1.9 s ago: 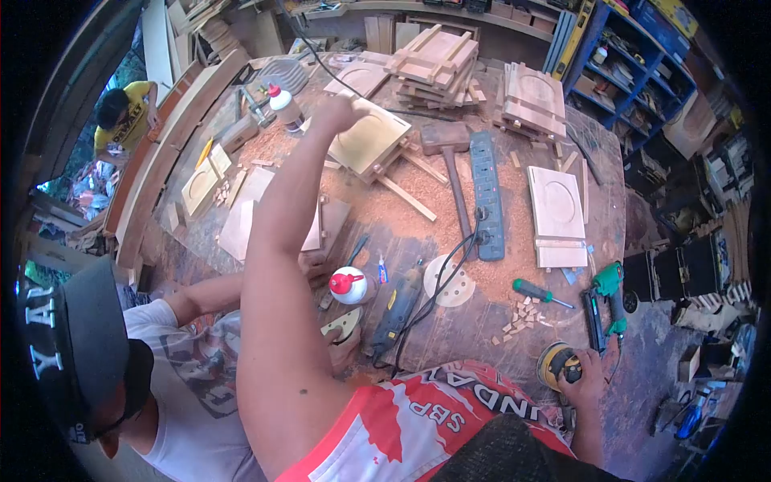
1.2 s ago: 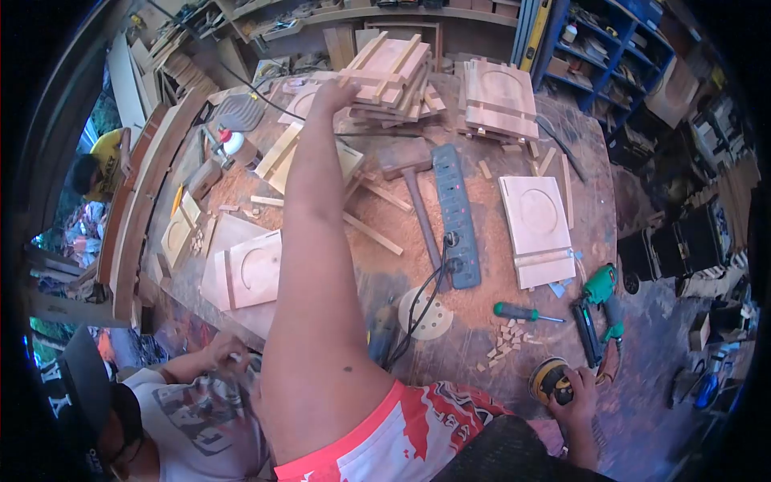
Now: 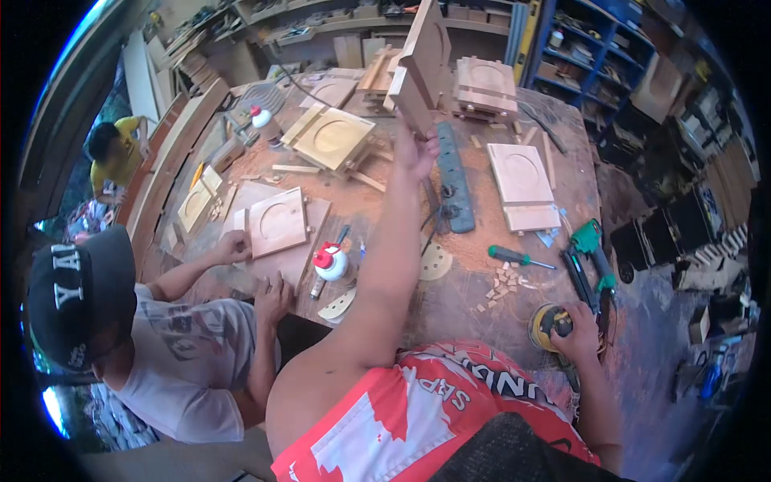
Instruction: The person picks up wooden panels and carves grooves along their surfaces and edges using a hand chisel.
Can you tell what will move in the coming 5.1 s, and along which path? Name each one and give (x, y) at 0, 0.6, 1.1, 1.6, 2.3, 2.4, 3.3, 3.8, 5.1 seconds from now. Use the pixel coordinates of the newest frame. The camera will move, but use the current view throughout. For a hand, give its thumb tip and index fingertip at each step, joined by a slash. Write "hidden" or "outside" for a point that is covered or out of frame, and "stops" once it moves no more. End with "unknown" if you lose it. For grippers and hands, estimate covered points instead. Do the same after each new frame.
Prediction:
wooden panel with round recess and cross strips: (419, 63) (476, 96) (481, 164) (477, 193) (381, 65) (382, 69) hidden hidden hidden
pale wooden panel with round recess and groove: (523, 186) (523, 186) (523, 186) (523, 186) (523, 186) (523, 186) (522, 185) (479, 269) (458, 328)
yellow and black orbital sander: (553, 327) (549, 326) (548, 325) (548, 324) (560, 314) (561, 315) (567, 313) (574, 313) (574, 313)
left hand: (398, 105)/(434, 112) (441, 138)/(485, 153) (455, 187)/(473, 194) (430, 231)/(449, 238) (356, 78)/(346, 80) (357, 73)/(339, 79) (515, 177)/(497, 175) (452, 264)/(432, 248) (328, 284)/(322, 267)
right hand: (555, 331)/(566, 305) (557, 332)/(568, 304) (557, 331)/(567, 303) (555, 332)/(564, 303) (569, 312)/(578, 284) (569, 312)/(579, 283) (567, 309)/(574, 283) (475, 336)/(466, 322) (483, 359)/(493, 331)

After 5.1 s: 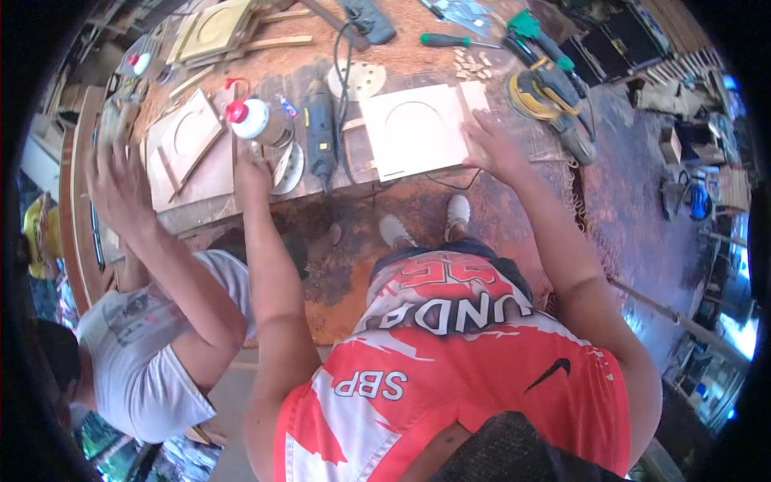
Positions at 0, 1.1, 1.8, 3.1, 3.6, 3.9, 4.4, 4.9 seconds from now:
pale wooden panel with round recess and groove: (422, 129) (426, 111) (572, 216) (435, 126) (439, 122) (441, 121) stops
hand chisel with wooden handle: hidden (459, 229) (485, 197) (464, 165) (468, 152) (468, 151) (464, 152) (459, 147)
left hand: (261, 159)/(249, 146) (457, 246)/(454, 240) (516, 206)/(571, 183) (444, 116)/(419, 85) (443, 111)/(417, 81) stops
right hand: (466, 161)/(463, 124) (477, 239)/(474, 238) (487, 206)/(481, 197) (483, 201)/(487, 173) (488, 182)/(488, 159) stops

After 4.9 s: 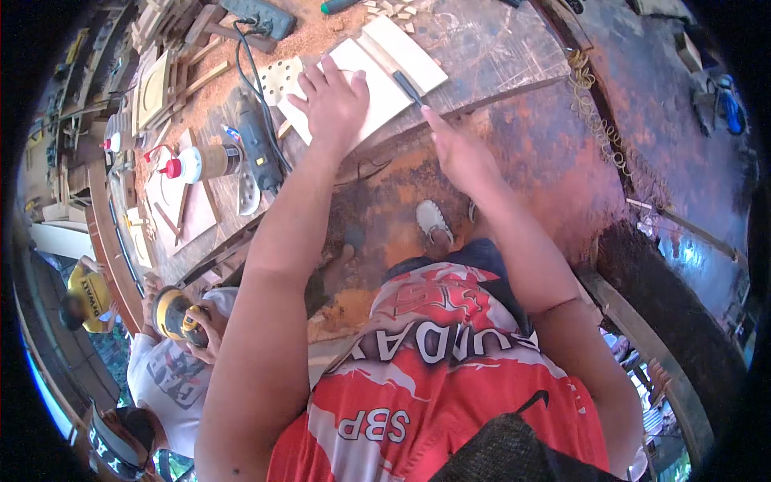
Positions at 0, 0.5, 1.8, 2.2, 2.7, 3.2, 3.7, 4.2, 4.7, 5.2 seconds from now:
hand chisel with wooden handle: (419, 102) (413, 97) (403, 80) (405, 82) (396, 75) (395, 74) (405, 83) (402, 79) stops
right hand: (436, 136)/(429, 110) (428, 127)/(421, 102) (420, 103)/(410, 82) (422, 106)/(414, 83) (415, 95)/(407, 75) (414, 99)/(406, 79) (423, 112)/(414, 85) (419, 103)/(408, 80) (416, 101)/(405, 77) (414, 95)/(405, 73)

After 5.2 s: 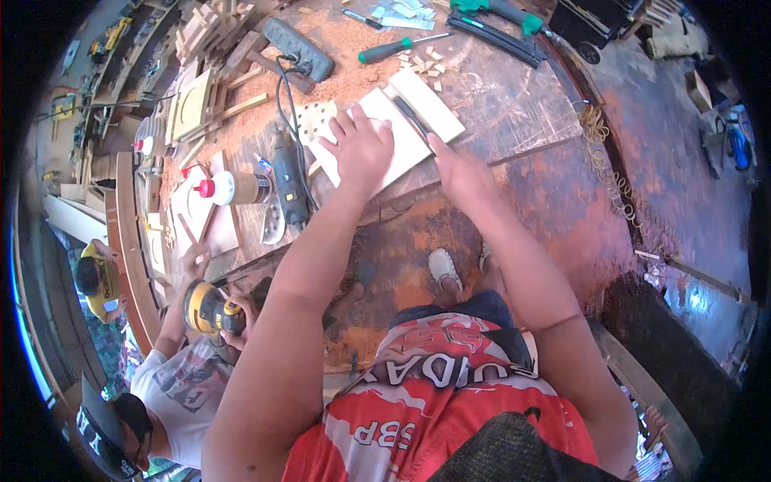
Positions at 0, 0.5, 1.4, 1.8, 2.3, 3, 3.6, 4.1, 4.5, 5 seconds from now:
pale wooden panel with round recess and groove: (390, 133) (405, 169) (412, 141) stops
hand chisel with wooden handle: (424, 134) (522, 221) (502, 162) (500, 162) (490, 163) (492, 163) (488, 163) (488, 166) (504, 161) (499, 163)
left hand: (385, 123)/(350, 105) (408, 157)/(404, 118) (404, 109)/(362, 91) stops
right hand: (437, 154)/(430, 131) (539, 262)/(543, 230) (533, 165)/(510, 152) (534, 167)/(507, 156) (531, 166)/(502, 158) (531, 168)/(504, 159) (523, 166)/(495, 158) (522, 166)/(494, 161) (537, 166)/(511, 157) (537, 169)/(510, 161)

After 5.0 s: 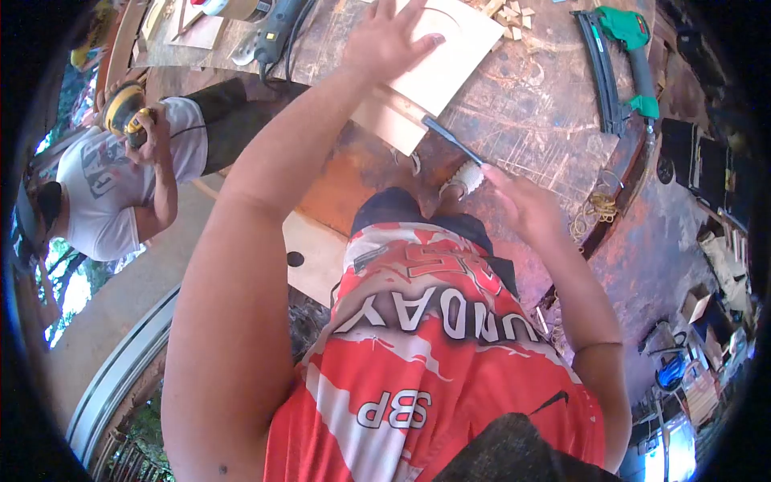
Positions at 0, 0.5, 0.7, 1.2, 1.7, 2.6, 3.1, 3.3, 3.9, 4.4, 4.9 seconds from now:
hand chisel with wooden handle: (476, 159) (492, 169) (485, 167) (480, 162) (479, 163) (476, 158) (461, 148) (473, 156) (462, 146) (484, 171) (483, 180)
right hand: (501, 197)/(486, 168) (516, 203)/(504, 174) (511, 200)/(495, 172) (504, 192)/(489, 165) (506, 198)/(488, 168) (499, 189)/(482, 160) (493, 187)/(476, 156) (495, 182)/(480, 153) (490, 177)/(472, 148) (507, 205)/(500, 174) (504, 212)/(502, 187)

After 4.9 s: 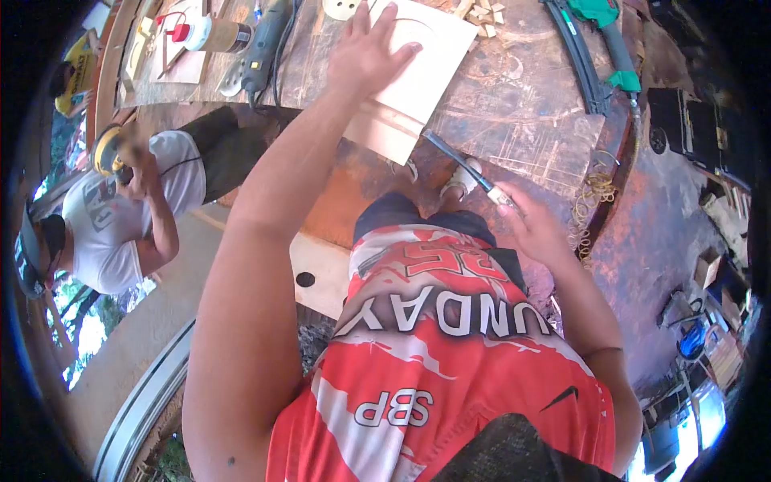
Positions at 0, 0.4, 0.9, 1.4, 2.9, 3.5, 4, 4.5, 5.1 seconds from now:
pale wooden panel with round recess and groove: (401, 80) (403, 75) (400, 76) (397, 71) (466, 95) (482, 111) stops
hand chisel with wooden handle: (478, 178) (515, 206) (524, 223) (483, 258) (608, 237) (531, 162) (523, 143) (527, 147) (525, 149)
left hand: (418, 47)/(389, 5) (417, 39)/outside (441, 45)/(445, 10) (445, 38)/(447, 9) (410, 87)/(389, 97) (501, 111)/(501, 43) stops
right hand: (502, 207)/(497, 182) (520, 240)/(526, 212) (508, 254)/(526, 245) (458, 281)/(471, 279) (594, 261)/(595, 249) (525, 197)/(544, 168) (520, 177)/(530, 152) stops

